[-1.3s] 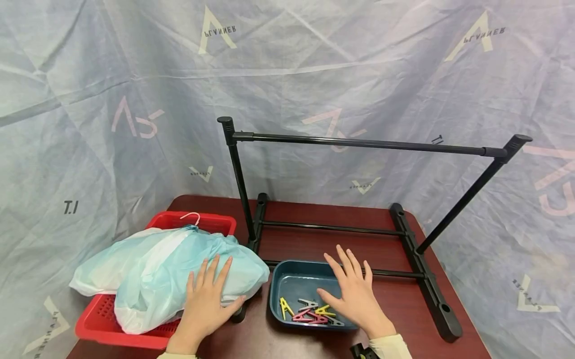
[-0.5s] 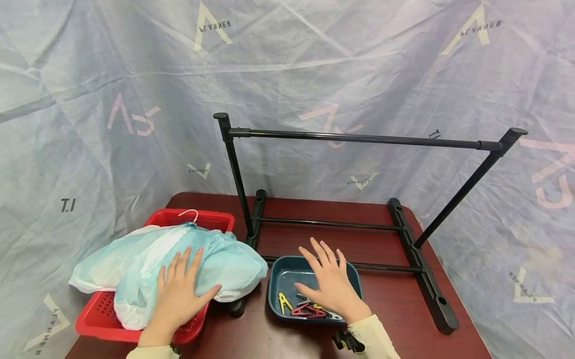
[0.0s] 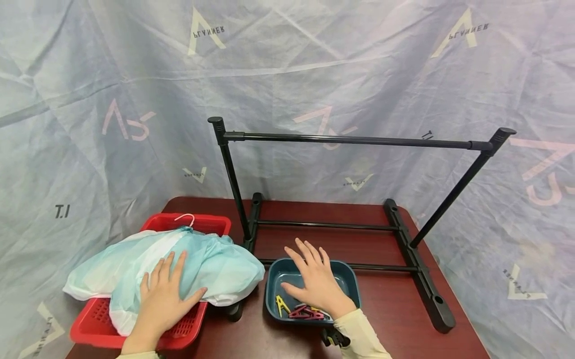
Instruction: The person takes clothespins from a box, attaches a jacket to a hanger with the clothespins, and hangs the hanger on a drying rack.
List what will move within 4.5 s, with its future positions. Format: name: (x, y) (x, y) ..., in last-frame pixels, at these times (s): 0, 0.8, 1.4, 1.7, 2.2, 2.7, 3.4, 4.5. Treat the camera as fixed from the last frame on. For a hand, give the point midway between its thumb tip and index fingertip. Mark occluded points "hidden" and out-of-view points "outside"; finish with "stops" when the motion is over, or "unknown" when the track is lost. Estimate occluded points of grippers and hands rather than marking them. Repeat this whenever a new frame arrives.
left hand: (196, 270) (171, 264) (148, 263) (146, 263) (144, 262) (141, 261) (136, 258) (135, 263)
right hand: (284, 267) (266, 265) (253, 265) (249, 265) (244, 264) (239, 265) stops

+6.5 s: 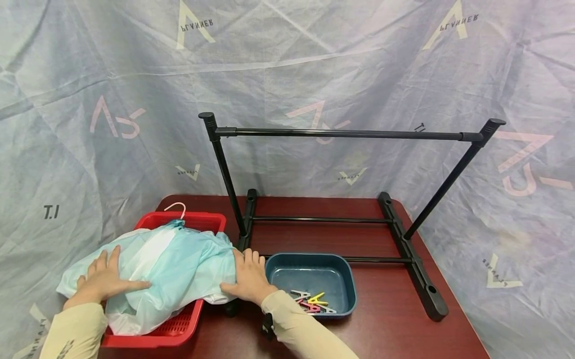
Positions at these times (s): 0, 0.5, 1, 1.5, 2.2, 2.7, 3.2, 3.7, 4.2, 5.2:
left hand: (129, 264) (128, 263) (128, 262) (128, 261) (128, 258) (128, 258) (128, 259) (126, 258) (124, 258) (122, 253)
right hand: (228, 268) (228, 268) (228, 267) (228, 265) (227, 257) (232, 249) (234, 246) (233, 244) (235, 242) (240, 238)

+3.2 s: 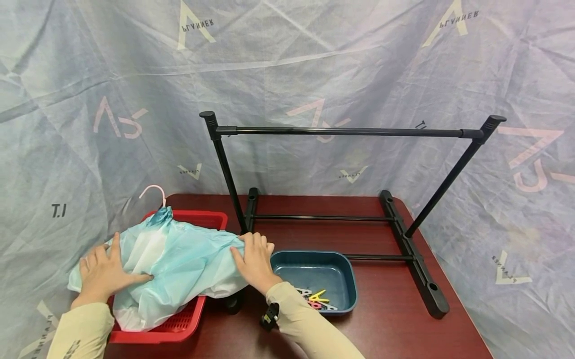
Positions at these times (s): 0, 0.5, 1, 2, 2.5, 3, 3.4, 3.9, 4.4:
light blue and white jacket on a pink hanger: (160, 264) (159, 265) (159, 264) (160, 262) (161, 260) (162, 258) (162, 258) (163, 257) (165, 254)
left hand: (132, 256) (130, 255) (128, 255) (126, 251) (125, 249) (125, 247) (128, 245) (130, 243) (133, 242)
right hand: (235, 243) (235, 242) (236, 239) (241, 235) (245, 234) (248, 233) (248, 232) (250, 231) (253, 229)

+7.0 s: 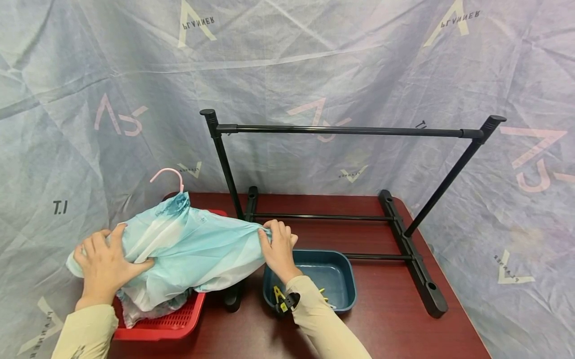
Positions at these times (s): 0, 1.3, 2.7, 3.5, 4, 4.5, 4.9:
right hand: (261, 230) (264, 229) (267, 231) (269, 231) (271, 233) (273, 236) (276, 238)

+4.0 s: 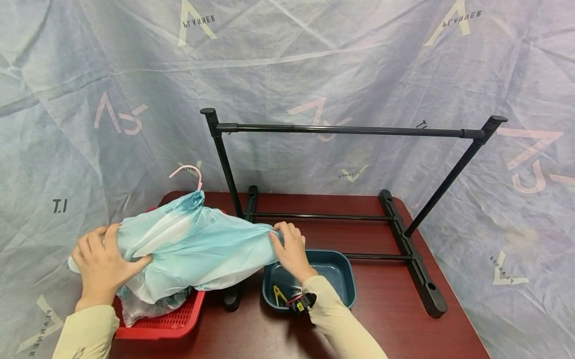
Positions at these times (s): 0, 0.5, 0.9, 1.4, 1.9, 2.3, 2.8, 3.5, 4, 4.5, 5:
right hand: (271, 233) (273, 235) (276, 237) (279, 238) (284, 240) (288, 242) (293, 244) (298, 249) (299, 255) (303, 263) (308, 268)

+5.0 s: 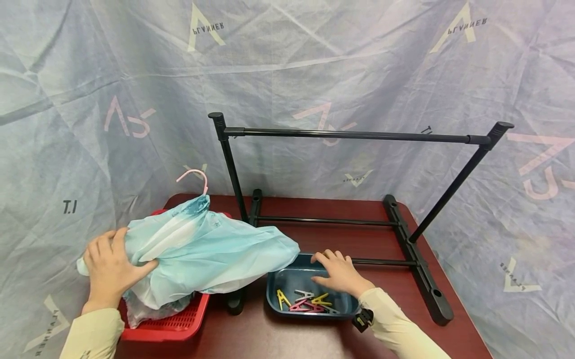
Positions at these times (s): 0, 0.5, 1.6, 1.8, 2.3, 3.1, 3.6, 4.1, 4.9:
yellow clothespin: (321, 300) (321, 300) (321, 300) (321, 300) (321, 300) (319, 297) (320, 297) (320, 297) (320, 288)
right hand: (312, 273) (316, 278) (321, 293) (322, 294) (323, 297) (324, 297) (324, 299) (325, 298) (326, 291)

